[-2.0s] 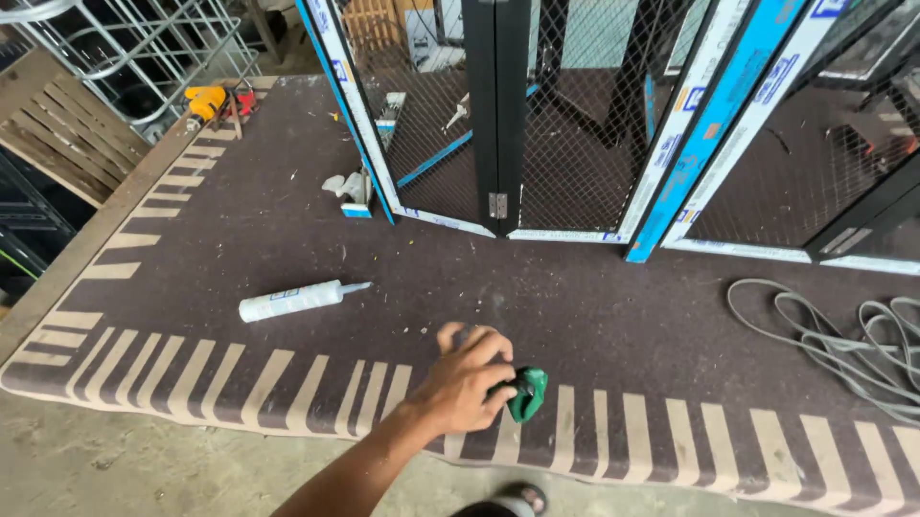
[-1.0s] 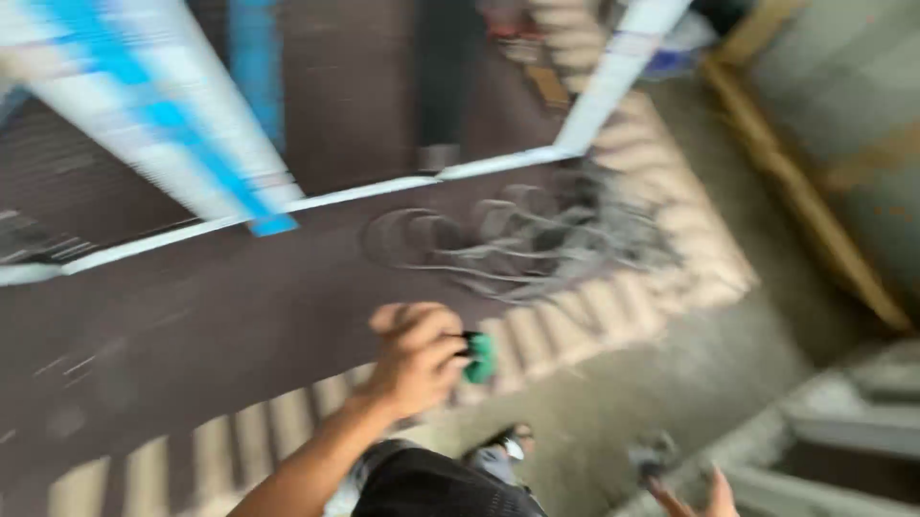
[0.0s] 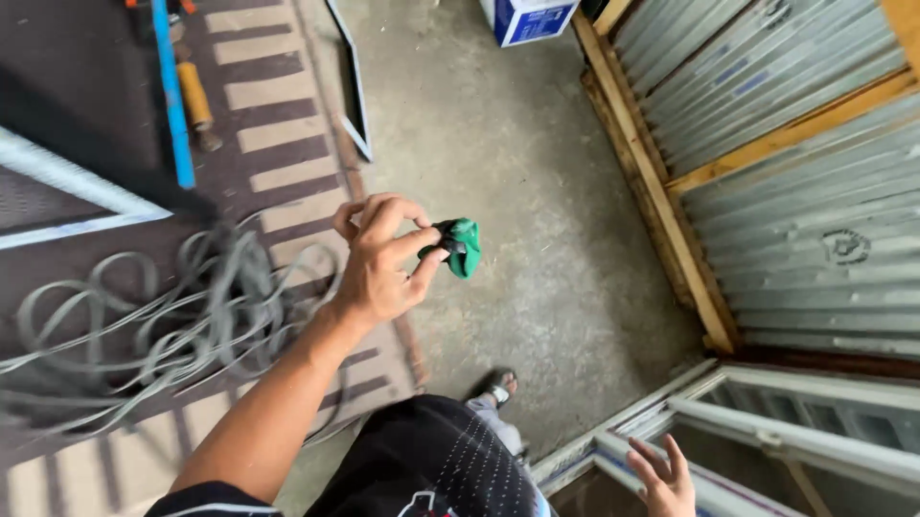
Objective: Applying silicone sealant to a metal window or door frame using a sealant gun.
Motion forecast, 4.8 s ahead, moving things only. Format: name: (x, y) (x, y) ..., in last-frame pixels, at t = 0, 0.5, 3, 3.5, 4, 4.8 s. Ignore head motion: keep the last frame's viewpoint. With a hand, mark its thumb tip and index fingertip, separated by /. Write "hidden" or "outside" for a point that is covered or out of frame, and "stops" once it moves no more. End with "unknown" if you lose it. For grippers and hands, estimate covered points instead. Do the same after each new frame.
green and black cloth: (457, 247) (572, 113) outside outside outside outside
left hand: (442, 261)/(439, 247) (556, 129)/(549, 122) outside outside outside outside
right hand: (632, 451)/(667, 432) (572, 146)/(595, 96) unknown

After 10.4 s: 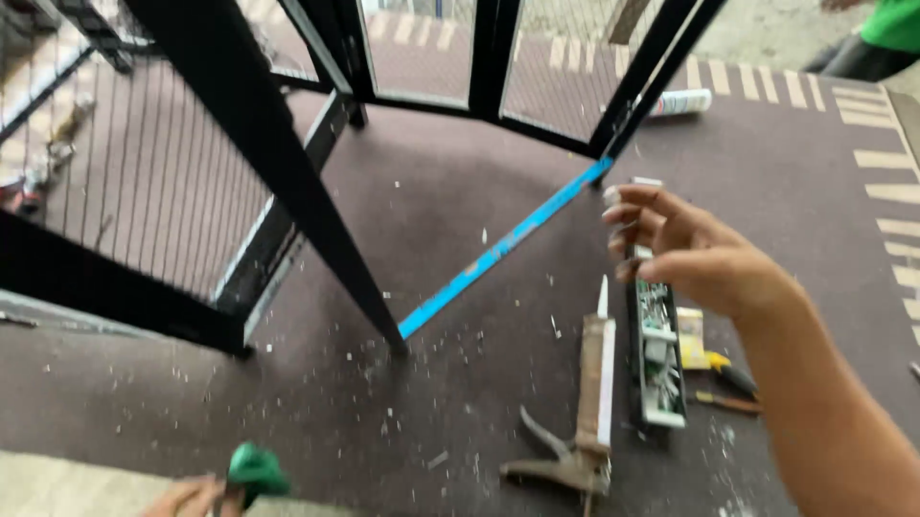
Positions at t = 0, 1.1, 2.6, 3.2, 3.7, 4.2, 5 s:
green and black cloth: (254, 472) (262, 476) (295, 485) (329, 491) (353, 467) (443, 404) (479, 387)
caulking gun with purple sealant tube: (595, 395) (595, 395) (595, 395) (720, 388) (705, 402) outside outside
left hand: (232, 485)/(221, 477) (318, 433)/(314, 421) (343, 441)/(339, 432) (302, 488)/(295, 471) (326, 468)/(324, 451) (424, 396)/(429, 393) (461, 378)/(479, 383)
right hand: (647, 270)/(614, 201) (370, 455)/(378, 447) (394, 481)/(423, 473) (671, 443)/(665, 448) (706, 455)/(692, 438) outside outside

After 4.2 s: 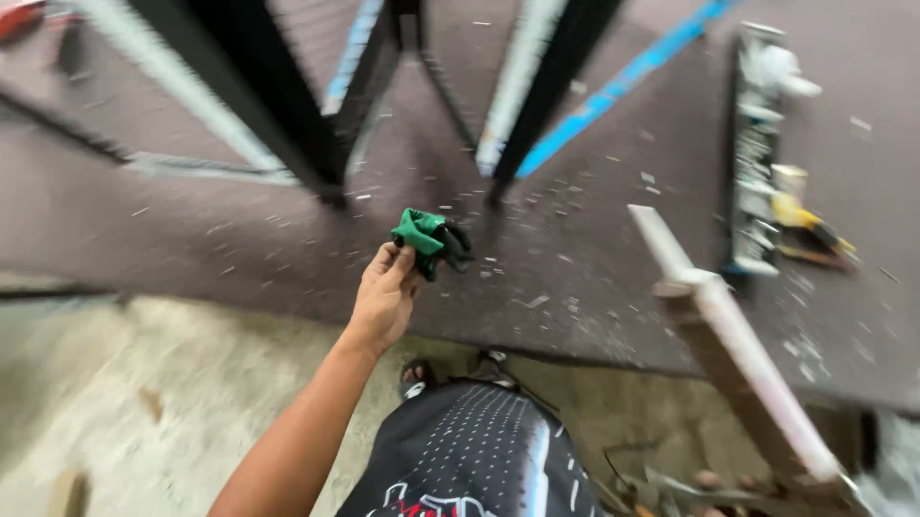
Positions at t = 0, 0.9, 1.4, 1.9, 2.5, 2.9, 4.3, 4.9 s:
green and black cloth: (427, 237) (473, 243) (441, 250) (400, 260) (352, 329) (301, 329) hidden hidden
caulking gun with purple sealant tube: (747, 381) (804, 394) (786, 419) (701, 426) (742, 319) (757, 279) outside outside
left hand: (409, 248)/(415, 245) (453, 241)/(473, 250) unknown
right hand: (669, 468)/(663, 440) (708, 491)/(688, 448) (685, 482)/(666, 432) (694, 515)/(665, 453) unknown

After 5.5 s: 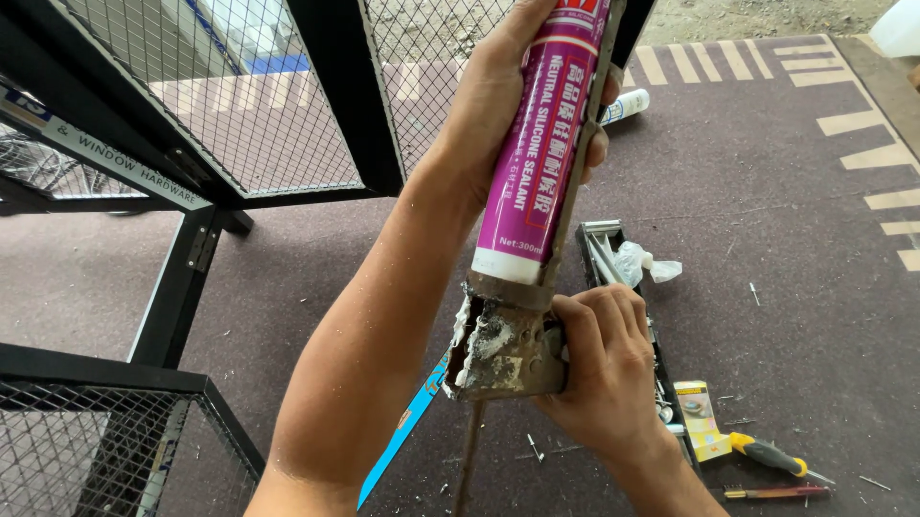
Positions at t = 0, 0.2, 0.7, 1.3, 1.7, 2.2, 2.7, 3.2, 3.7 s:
left hand: outside/(601, 68) outside/(605, 65) outside/(598, 68) outside/(596, 60) outside/(597, 62) (539, 1)/(590, 67) outside/(601, 63) (547, 5)/(601, 65) (544, 6)/(597, 68)

